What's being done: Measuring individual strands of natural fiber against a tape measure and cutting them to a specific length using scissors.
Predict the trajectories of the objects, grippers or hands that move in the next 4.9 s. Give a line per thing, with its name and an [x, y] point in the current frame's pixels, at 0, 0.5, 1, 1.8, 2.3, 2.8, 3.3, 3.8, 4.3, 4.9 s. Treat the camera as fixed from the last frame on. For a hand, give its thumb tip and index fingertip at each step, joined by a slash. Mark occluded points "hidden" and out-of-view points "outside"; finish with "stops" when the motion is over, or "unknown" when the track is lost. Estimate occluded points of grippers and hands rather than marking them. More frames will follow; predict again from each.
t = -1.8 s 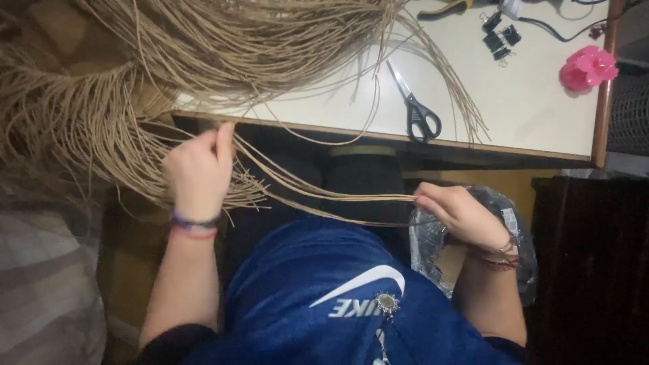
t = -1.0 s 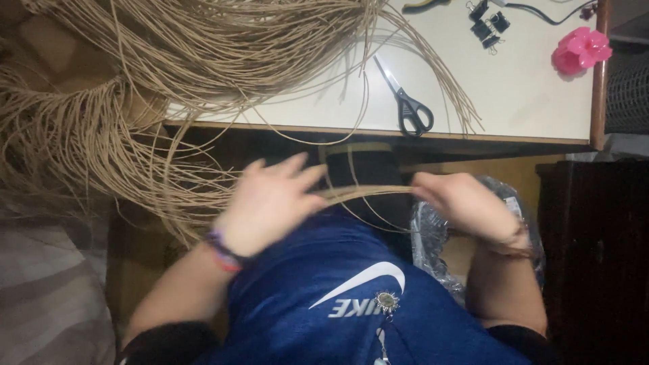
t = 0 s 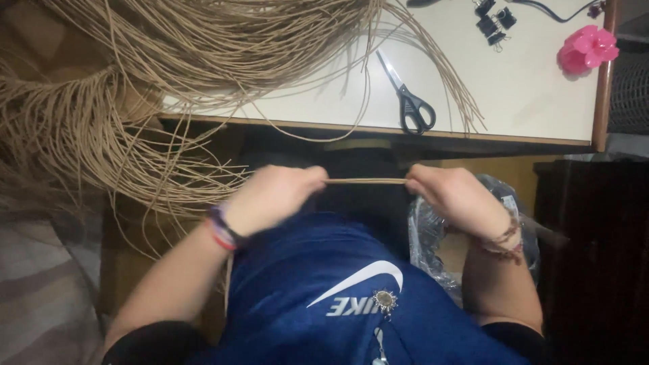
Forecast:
black-handled scissors: [408, 97] [408, 97] [408, 97] [423, 119] [388, 188] [384, 189] [377, 188] [413, 128] [413, 98] [413, 98]
small bundle of tan fiber strands: [365, 181] [361, 187] [363, 185] [338, 147] [357, 161] [363, 175] [364, 179] [348, 152] [347, 147] [353, 135]
single tan fiber strand: hidden hidden hidden [387, 152] [407, 164] [413, 164] [410, 167] [381, 146] [372, 144] [413, 192]
left hand: [321, 180]/[317, 188] [350, 192]/[344, 193] [368, 196]/[368, 178] [328, 152]/[329, 166] [345, 165]/[346, 183] [364, 178]/[365, 201] [361, 184]/[355, 206] [344, 158]/[344, 180] [343, 154]/[350, 174] [350, 139]/[364, 147]
right hand: [405, 183]/[417, 187] [372, 189]/[382, 192] [372, 189]/[366, 180] [428, 148]/[431, 117] [382, 221]/[375, 199] [388, 216]/[366, 209] [366, 223]/[360, 197] [388, 159]/[407, 124] [387, 151]/[380, 166] [353, 162]/[347, 150]

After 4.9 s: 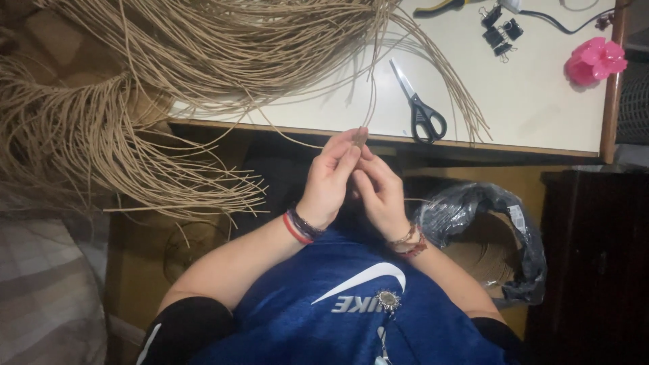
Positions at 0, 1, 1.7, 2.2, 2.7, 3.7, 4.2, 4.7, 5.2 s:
black-handled scissors: [418, 105] [418, 105] [418, 105] [418, 105] [418, 105] [418, 105] [423, 128] [388, 187] [384, 188]
small bundle of tan fiber strands: [359, 142] [291, 212] [296, 214] [346, 168] [367, 185] [376, 169] [344, 150] [359, 163] [365, 175]
single tan fiber strand: [418, 200] hidden hidden hidden hidden hidden [394, 151] [409, 163] [404, 172]
left hand: [355, 146]/[370, 154] [385, 213]/[394, 184] [395, 225]/[404, 170] [263, 167]/[261, 170] [316, 189]/[306, 192] [367, 178]/[361, 184] [337, 160]/[339, 173] [349, 168]/[349, 177] [360, 184]/[359, 200]
right hand: [359, 169]/[353, 157] [387, 204]/[384, 211] [398, 205]/[393, 201] [436, 190]/[440, 192] [426, 190]/[429, 193] [390, 158]/[390, 154] [431, 152]/[438, 128] [387, 222]/[370, 201] [381, 218]/[371, 211]

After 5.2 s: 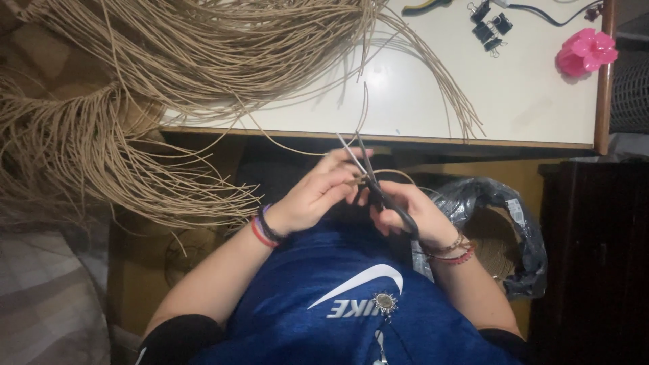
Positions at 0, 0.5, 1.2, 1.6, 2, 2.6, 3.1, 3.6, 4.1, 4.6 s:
black-handled scissors: [375, 189] [389, 170] [413, 108] stops
small bundle of tan fiber strands: [357, 176] [342, 157] [326, 136] [338, 132] [334, 166] [315, 188] [383, 196] [279, 230] [342, 180] [353, 188]
single tan fiber strand: [396, 172] [380, 164] [363, 155] [346, 160] hidden hidden hidden hidden hidden hidden
left hand: [352, 186]/[352, 202] [342, 163]/[347, 185] [328, 141]/[338, 162] [339, 138]/[358, 148] [282, 89]/[302, 102] [237, 164]/[212, 189] [310, 201]/[319, 195] [392, 226]/[389, 169] [269, 187]/[265, 186] [295, 196]/[291, 195]
right hand: [374, 219]/[365, 212] [374, 196]/[381, 177] [366, 174]/[361, 182] [346, 174]/[345, 184] [350, 179]/[344, 201] [386, 198]/[386, 202] [453, 207]/[463, 218] [392, 203]/[388, 202] [422, 191]/[416, 184] [416, 188]/[420, 187]

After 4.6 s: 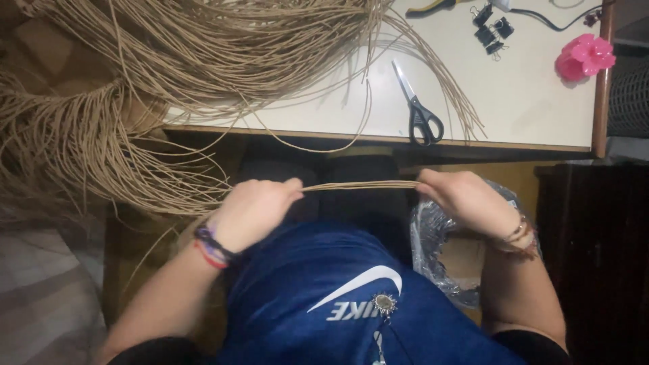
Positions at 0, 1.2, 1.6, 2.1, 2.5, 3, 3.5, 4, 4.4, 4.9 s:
black-handled scissors: [418, 107] [417, 109] [417, 179] [371, 179] [379, 175] [424, 107] [426, 100] stops
small bundle of tan fiber strands: [357, 186] [357, 155] [329, 140] [352, 159] [356, 158] [350, 159] [347, 183] [324, 121] [300, 18] outside
single tan fiber strand: hidden [386, 168] [373, 151] [387, 162] [397, 165] [389, 159] hidden hidden hidden hidden
left hand: [300, 194]/[294, 192] [349, 161]/[346, 175] [324, 147]/[323, 160] [347, 165]/[345, 179] [354, 163]/[352, 186] [350, 164]/[358, 183] [351, 165]/[365, 132] outside/[260, 9] outside outside
right hand: [420, 186]/[423, 186] [417, 143]/[428, 110] [412, 207]/[408, 176] [361, 200]/[359, 193] [369, 202]/[375, 199] [402, 150]/[407, 127] [371, 175]/[361, 183] [350, 174]/[341, 183] [460, 96]/[439, 68] outside

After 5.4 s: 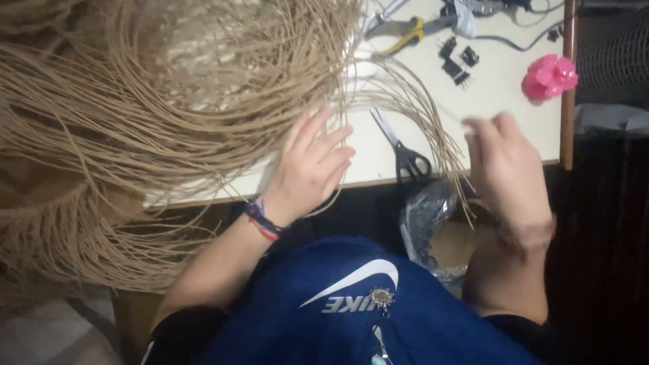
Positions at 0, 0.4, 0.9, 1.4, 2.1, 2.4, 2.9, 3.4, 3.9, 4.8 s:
single tan fiber strand: hidden [371, 213] [355, 211] [341, 235] [378, 210] [386, 207] [353, 243] [333, 251] [334, 236] [332, 243]
yellow tape measure: hidden hidden [366, 251] [292, 250] [355, 262] [338, 246] [344, 260] [337, 256] [336, 238] [338, 248]
left hand: [345, 161]/[350, 155] [338, 200]/[339, 191] [370, 256]/[364, 248] [367, 284]/[365, 276] [327, 279]/[323, 268] [276, 258]/[272, 252] [335, 265]/[336, 251] [330, 253]/[332, 246] [307, 228]/[309, 223] [285, 235]/[276, 221]
right hand: [464, 136]/[462, 121] [389, 228]/[384, 224] [376, 231]/[361, 223] [374, 246]/[372, 242] [391, 232]/[389, 228] [398, 223]/[398, 219] [364, 261]/[364, 262] [347, 260]/[346, 258] [364, 246]/[360, 237] [394, 255]/[394, 253]

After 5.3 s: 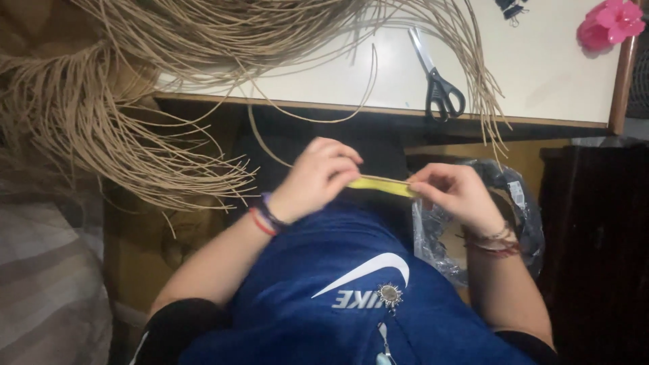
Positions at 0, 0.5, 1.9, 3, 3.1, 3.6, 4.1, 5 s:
single tan fiber strand: [380, 178] [342, 202] [368, 187] [377, 191] [377, 190] [370, 185] [369, 180] [369, 179]
yellow tape measure: [381, 186] [354, 180] [368, 194] [376, 200] [376, 198] [370, 193] [368, 186] [368, 185]
left hand: [359, 175]/[352, 178] [312, 172]/[314, 165] [344, 190]/[339, 188] [378, 193]/[373, 190] [372, 189]/[367, 189] [336, 181]/[329, 183] [314, 170]/[309, 174] [298, 165]/[293, 170]
right hand: [410, 189]/[407, 188] [412, 194]/[411, 196] [394, 194]/[392, 192] [384, 194]/[383, 193] [387, 194]/[384, 192] [414, 195]/[408, 192] [428, 194]/[424, 191] [441, 198]/[437, 194]

